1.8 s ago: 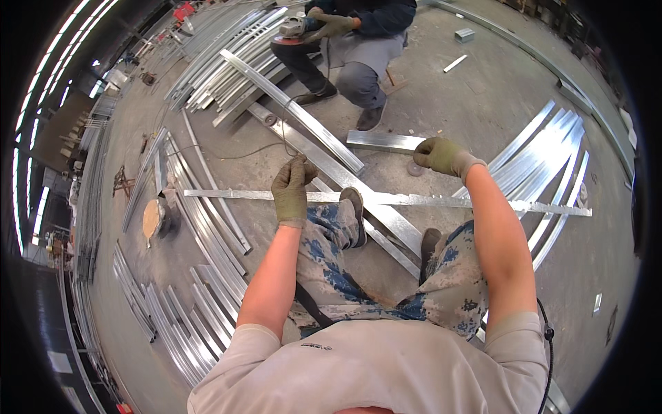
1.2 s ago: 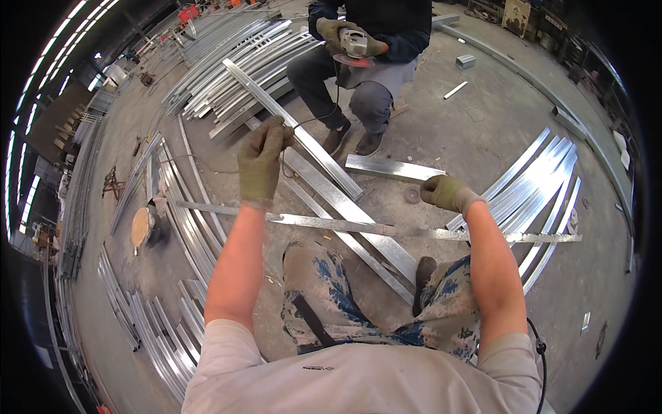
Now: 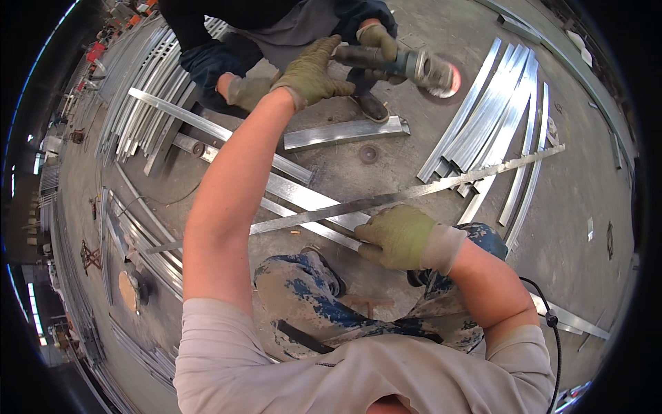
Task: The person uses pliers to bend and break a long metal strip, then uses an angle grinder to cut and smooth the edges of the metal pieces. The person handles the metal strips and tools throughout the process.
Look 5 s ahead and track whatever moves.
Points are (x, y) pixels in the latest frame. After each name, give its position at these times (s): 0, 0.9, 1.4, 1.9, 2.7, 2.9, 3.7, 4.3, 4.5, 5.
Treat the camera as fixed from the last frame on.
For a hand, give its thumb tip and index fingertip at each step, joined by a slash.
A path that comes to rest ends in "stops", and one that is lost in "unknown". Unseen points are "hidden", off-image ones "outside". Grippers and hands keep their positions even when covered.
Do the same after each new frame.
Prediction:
corded angle grinder: (398, 64) (403, 143) (404, 212) (404, 229) (410, 229) (412, 226) (418, 218) (411, 217) (402, 221) (410, 176)
left hand: (351, 85)/(339, 39) (357, 148)/(354, 123) (371, 229)/(353, 184) (398, 266)/(377, 232) (392, 269)/(385, 231) (389, 268)/(384, 232) (403, 259)/(399, 249) (402, 273)/(402, 266) (399, 300)/(402, 290) (329, 218)/(330, 221)
right hand: (368, 250)/(370, 239) (379, 153)/(373, 162) (388, 189)/(381, 179) (416, 194)/(405, 194) (428, 191)/(416, 195) (428, 190)/(416, 194) (436, 185)/(421, 195) (420, 185)/(412, 191) (411, 180)/(401, 186) (396, 163)/(401, 168)

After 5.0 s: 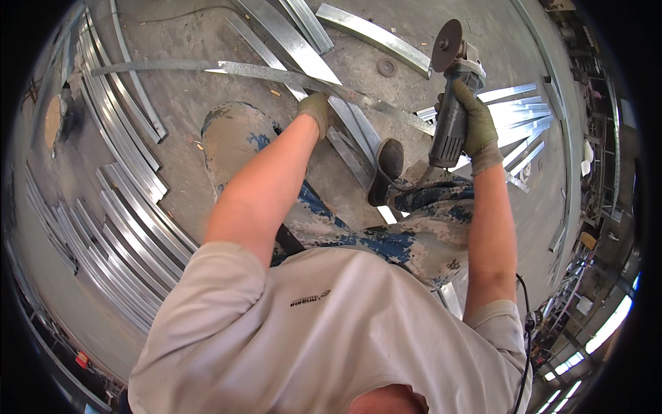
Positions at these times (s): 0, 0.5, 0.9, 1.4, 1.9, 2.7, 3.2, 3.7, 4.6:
corded angle grinder: (456, 103) (445, 108) (445, 94) (437, 102) (430, 101) (402, 87) (396, 81) stops
long jagged metal strip: (341, 93) (341, 93) (341, 93) (341, 93) (351, 98) (357, 95) stops
left hand: (327, 97)/(321, 102) (321, 87)/(312, 102) (292, 107)/(284, 104) (298, 86)/(289, 90) (303, 81)/(297, 87) (306, 76)/(301, 84) stops
right hand: (457, 86)/(448, 93) (444, 97)/(438, 109) (445, 77)/(436, 93) (435, 94)/(431, 104) (421, 95)/(423, 102) (390, 85)/(396, 90) (382, 80)/(391, 85) stops

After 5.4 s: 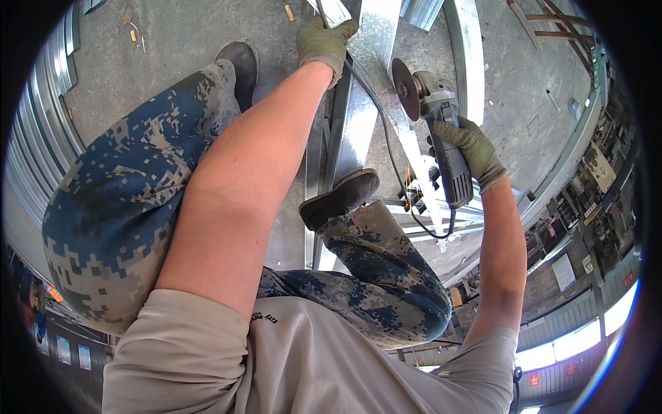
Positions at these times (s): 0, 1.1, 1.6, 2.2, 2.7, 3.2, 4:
corded angle grinder: (444, 132) (445, 136) (445, 136) (442, 135) (444, 140) (451, 146) (442, 141)
right hand: (436, 123)/(433, 124) (437, 127)/(433, 131) (435, 130)/(432, 131) (433, 128)/(430, 130) (434, 137)/(432, 139) (443, 145)/(441, 143) (431, 136)/(431, 138)

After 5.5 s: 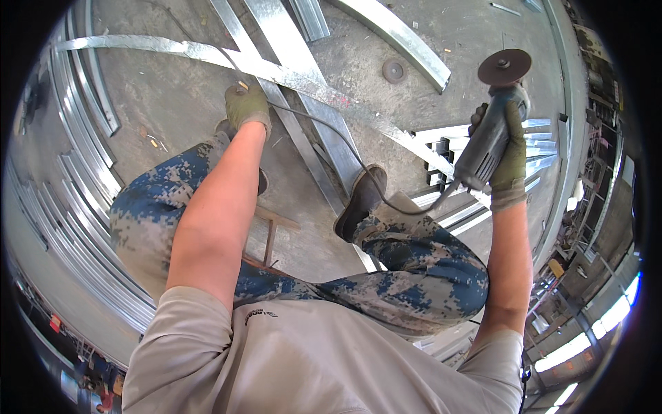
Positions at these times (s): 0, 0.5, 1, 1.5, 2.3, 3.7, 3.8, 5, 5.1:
corded angle grinder: (493, 126) (535, 191) (532, 191) (535, 201) (530, 185) (540, 131) (539, 130) hidden hidden
left hand: (253, 80)/(241, 84) (462, 270)/(513, 246) (461, 263)/(518, 259) (483, 264)/(543, 209) (511, 257)/(489, 209) outside outside (251, 35)/(243, 8) (252, 39)/(246, 13)
right hand: (510, 105)/(488, 107) (559, 166)/(532, 145) (552, 163)/(528, 138) (564, 177)/(539, 145) (554, 167)/(532, 146) (556, 118)/(538, 104) (555, 116)/(537, 102) (445, 10)/(421, 9) (391, 87)/(383, 80)

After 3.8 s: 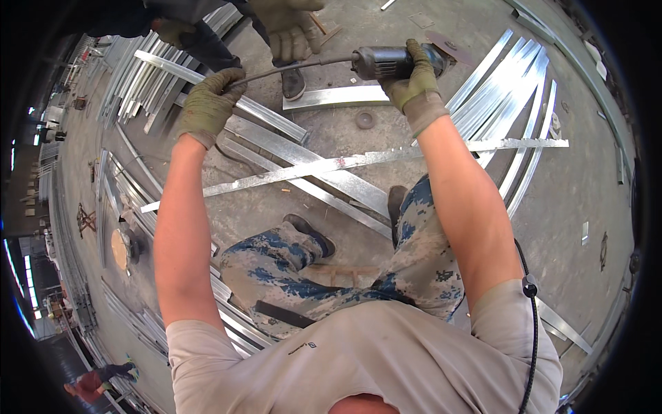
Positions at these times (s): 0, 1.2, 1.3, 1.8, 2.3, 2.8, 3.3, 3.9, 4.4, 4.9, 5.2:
long jagged metal strip: (341, 162) (341, 162) (341, 162) (342, 170) (341, 177) (348, 182) (335, 175) (333, 187) (283, 167) (297, 177) (344, 170)
left hand: (244, 86)/(244, 75) (247, 158)/(239, 150) (249, 160)/(243, 151) (268, 164)/(264, 158) (280, 171)/(276, 169) (255, 180)/(259, 198) (209, 193)/(212, 190) (192, 215)/(192, 210) (189, 198)/(188, 196) (207, 211)/(194, 180) (180, 194)/(179, 184)
right hand: (407, 40)/(403, 47) (307, 78)/(308, 86) (333, 135)/(339, 134) (391, 166)/(392, 151) (393, 173)/(397, 168) (410, 179)/(411, 173) (418, 173)/(423, 164) (422, 184)/(417, 162) (497, 143)/(488, 149) (472, 136)/(457, 142) (462, 138)/(458, 147)

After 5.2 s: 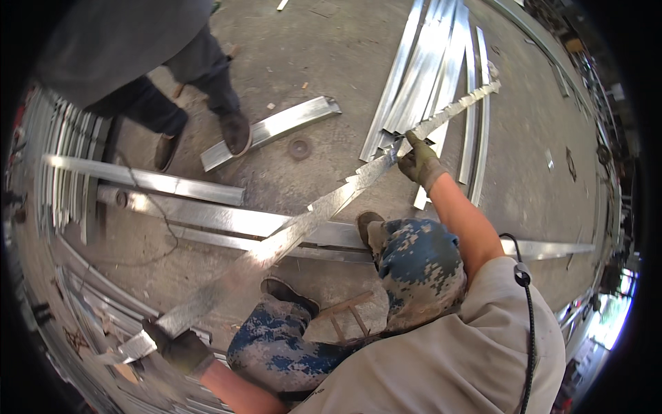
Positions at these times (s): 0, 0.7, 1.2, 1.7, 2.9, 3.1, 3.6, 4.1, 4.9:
long jagged metal strip: (295, 230) (366, 179) (495, 116) (607, 159) (616, 284) (606, 301) (603, 319) (612, 310) (608, 320)
left hand: (149, 330)/(141, 318) (130, 342)/(146, 336) (131, 264)/(148, 266) (322, 191)/(336, 201) (599, 207)/(593, 213) (608, 194)/(603, 201) (621, 242)/(618, 244) (623, 262)/(622, 264) (620, 278)/(619, 280)
right hand: (406, 132)/(403, 142) (496, 61)/(488, 66) unknown

